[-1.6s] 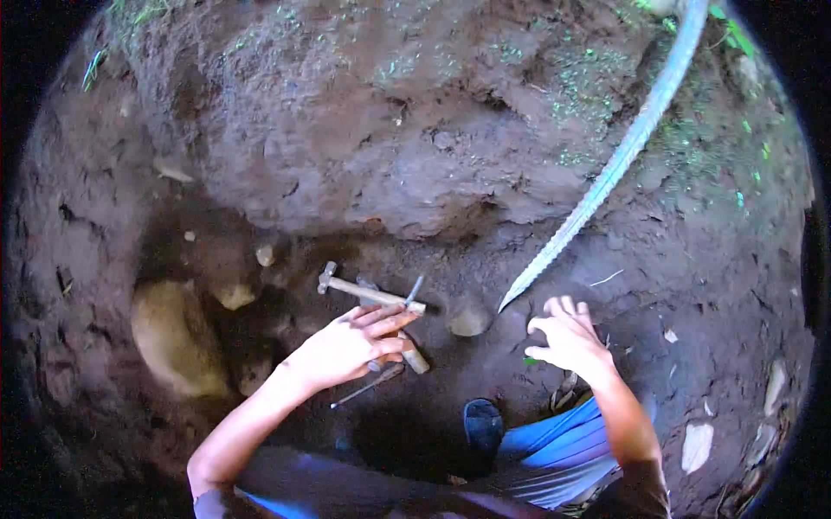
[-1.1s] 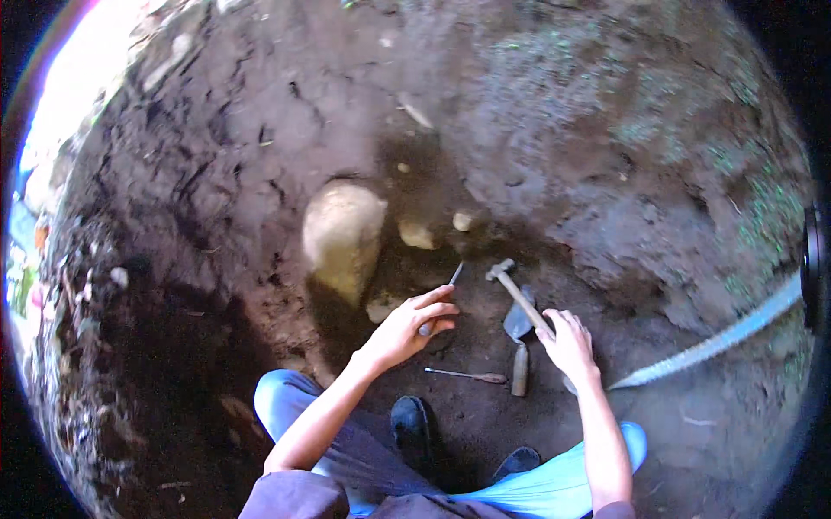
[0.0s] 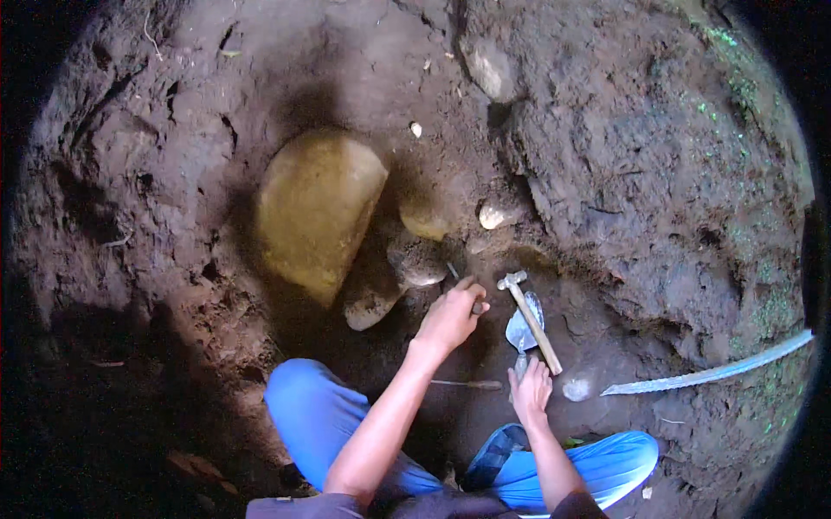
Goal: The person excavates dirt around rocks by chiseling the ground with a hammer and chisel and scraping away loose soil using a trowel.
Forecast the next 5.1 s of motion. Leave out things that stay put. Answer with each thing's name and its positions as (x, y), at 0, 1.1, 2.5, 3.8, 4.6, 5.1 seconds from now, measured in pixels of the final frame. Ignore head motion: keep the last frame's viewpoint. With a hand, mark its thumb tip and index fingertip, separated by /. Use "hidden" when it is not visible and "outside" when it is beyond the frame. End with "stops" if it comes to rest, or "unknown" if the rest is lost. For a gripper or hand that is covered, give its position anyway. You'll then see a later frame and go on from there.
small metal trowel: (522, 350) (458, 284) (451, 273) (453, 284) (472, 276) (464, 274)
thin metal chisel: (460, 282) (374, 289) (367, 286) (376, 289) (381, 289) (375, 286)
left hand: (481, 309)/(477, 297) (386, 319)/(391, 305) (377, 320)/(381, 296) (384, 318)/(391, 293) (382, 321)/(393, 296) (375, 323)/(390, 299)
right hand: (513, 374)/(527, 359) (457, 296)/(459, 303) (445, 293)/(448, 295) (446, 305)/(451, 307) (463, 292)/(464, 302) (458, 306)/(466, 287)

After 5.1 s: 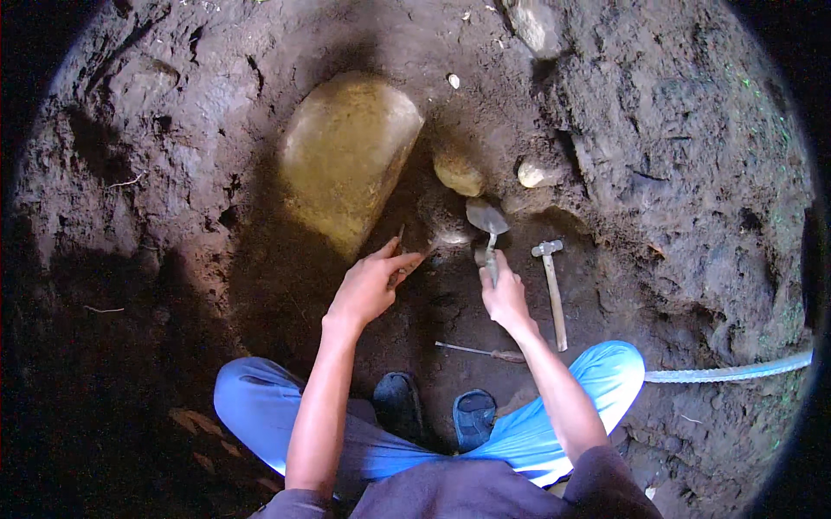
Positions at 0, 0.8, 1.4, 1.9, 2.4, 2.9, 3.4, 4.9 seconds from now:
small metal trowel: (493, 235) (476, 252) (481, 245) (502, 272) (500, 235) (503, 274) (497, 265) (506, 274)
thin metal chisel: (399, 240) (399, 244) (403, 248) (415, 250) (420, 252) (424, 254) (427, 253) (433, 253)
left hand: (396, 279)/(414, 254) (408, 283)/(405, 256) (405, 283)/(405, 258) (421, 278)/(420, 254) (417, 279)/(419, 257) (422, 282)/(425, 259) (424, 283)/(425, 260) (429, 282)/(433, 258)
right hand: (485, 268)/(494, 249) (479, 272)/(478, 267) (484, 268)/(478, 264) (512, 309)/(519, 282) (490, 270)/(490, 259) (509, 303)/(518, 281) (495, 288)/(502, 273) (511, 296)/(519, 276)

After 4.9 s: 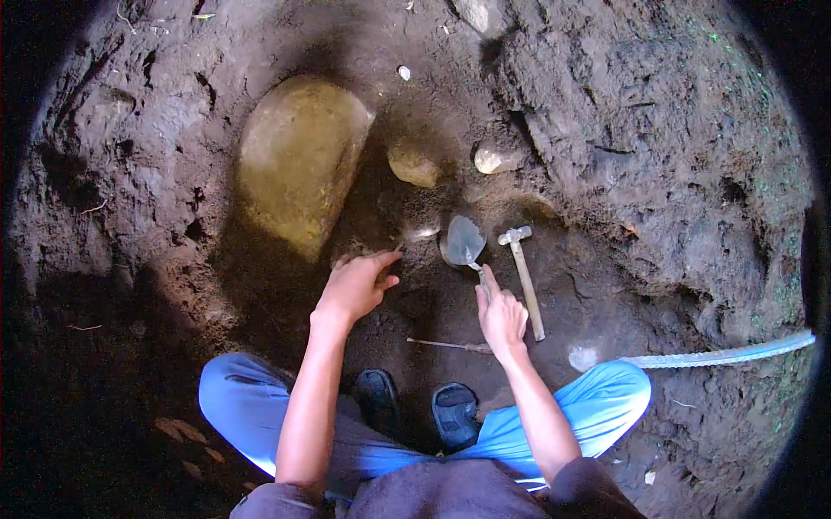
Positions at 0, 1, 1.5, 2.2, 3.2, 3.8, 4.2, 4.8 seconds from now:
small metal trowel: (475, 266) (469, 267) (473, 265) (449, 225) (451, 227) (453, 238) (449, 229) (445, 234)
thin metal chisel: (395, 250) (394, 254) (396, 250) (363, 248) (369, 247) (357, 254) stops
left hand: (392, 280)/(395, 255) (387, 286)/(390, 259) (388, 280)/(392, 254) (361, 279)/(362, 252) (366, 281)/(368, 252) (359, 285)/(360, 256) stops
right hand: (482, 289)/(490, 267) (464, 286)/(467, 274) (470, 287)/(475, 271) (444, 252)/(453, 241) (445, 253)/(456, 240) (453, 261)/(456, 253) (450, 250)/(453, 245) (446, 251)/(452, 245)

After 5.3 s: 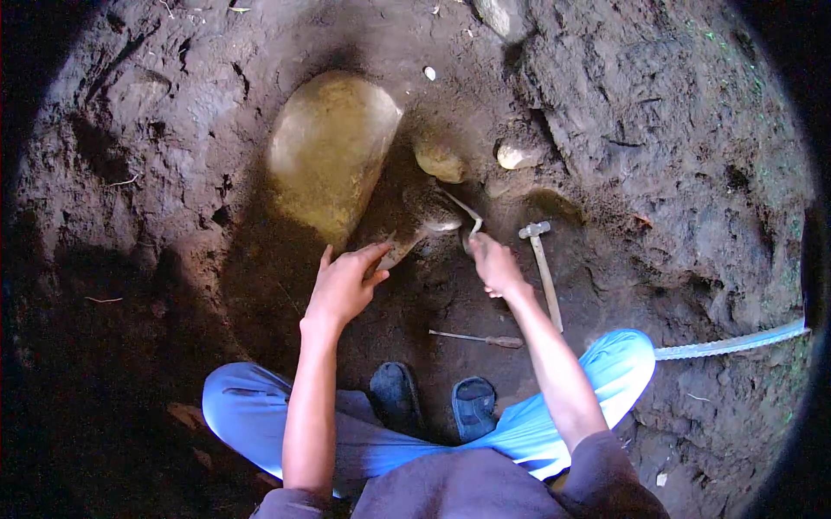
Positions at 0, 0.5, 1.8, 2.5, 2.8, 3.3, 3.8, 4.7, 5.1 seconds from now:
small metal trowel: (476, 223) (477, 256) (492, 230) (480, 238) (467, 230) (481, 221) (456, 239) (474, 225) (481, 217)
thin metal chisel: (387, 241) (378, 233) (374, 235) (374, 238) (376, 238) (380, 235) (377, 233) stops
left hand: (385, 273)/(385, 245) (379, 265)/(380, 234) (379, 264)/(372, 234) (377, 269)/(372, 239) (376, 269)/(372, 239) (379, 265)/(375, 235) (378, 263)/(375, 232) (373, 272)/(368, 238) (371, 269)/(365, 234)
right hand: (474, 241)/(475, 244) (478, 288)/(482, 277) (484, 264)/(489, 253) (477, 262)/(482, 252) (460, 254)/(464, 249) (485, 243)/(489, 230) (461, 263)/(461, 246) (465, 241)/(462, 246) (471, 237)/(471, 240)

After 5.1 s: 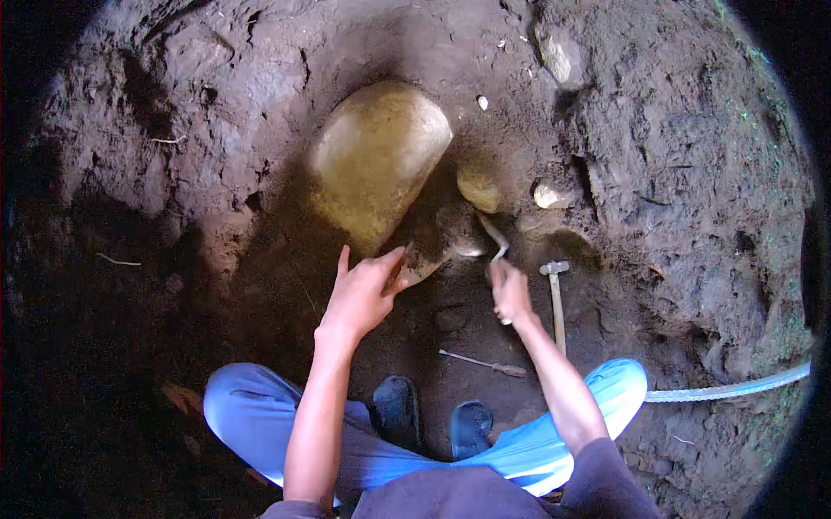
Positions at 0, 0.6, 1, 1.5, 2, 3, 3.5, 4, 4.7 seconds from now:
hammer with wooden handle: (558, 309) (558, 309) (558, 309) (558, 309) (558, 309) (544, 300) (539, 299) (510, 284) (526, 340)
small metal trowel: (501, 248) (496, 252) (498, 246) (499, 321) (493, 338) stops
thin metal chisel: (405, 249) (400, 251) (400, 250) (413, 239) (464, 232) (473, 227) (469, 222) (464, 221) (474, 221)
left hand: (399, 283)/(398, 248) (397, 286)/(394, 252) (402, 281)/(399, 247) (417, 262)/(408, 237) (461, 251)/(460, 232) (470, 254)/(484, 241) (476, 240)/(484, 221) (462, 241)/(471, 225) (472, 242)/(479, 226)
right hand: (491, 266)/(489, 268) (487, 267)/(485, 270) (495, 265)/(490, 267) (499, 341)/(500, 337) (546, 335)/(560, 320) (526, 325)/(529, 334) (524, 321)/(521, 319) (508, 309)/(510, 308) (501, 319)/(507, 313)

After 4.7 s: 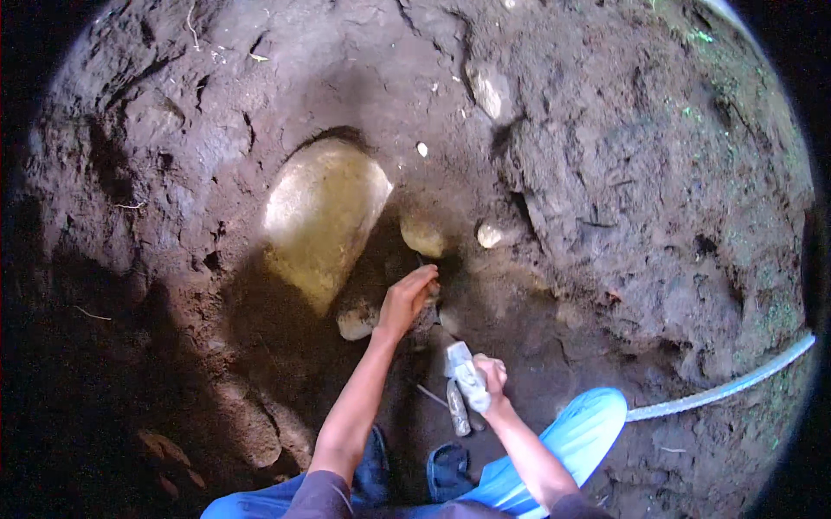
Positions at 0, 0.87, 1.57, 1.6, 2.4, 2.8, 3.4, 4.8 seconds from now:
hammer with wooden handle: (473, 383) (461, 359) (499, 321) (499, 321) (483, 333) (458, 340) (466, 363) (487, 359)
thin metal chisel: (423, 269) (421, 271) (372, 263) (371, 260) (414, 273) stops
left hand: (423, 290)/(429, 274) (419, 289)/(426, 274) (389, 267)/(388, 260) (383, 261)/(382, 255) (421, 299)/(428, 286) (418, 297)/(425, 284) (416, 292)/(426, 278) (413, 287)/(422, 276)
right hand: (458, 362)/(464, 355) (459, 361)/(466, 356) (503, 351)/(495, 357) (502, 350)/(494, 358) (483, 356)/(483, 358) (468, 363)/(472, 363) (468, 363)/(474, 360) (472, 354)/(476, 351)

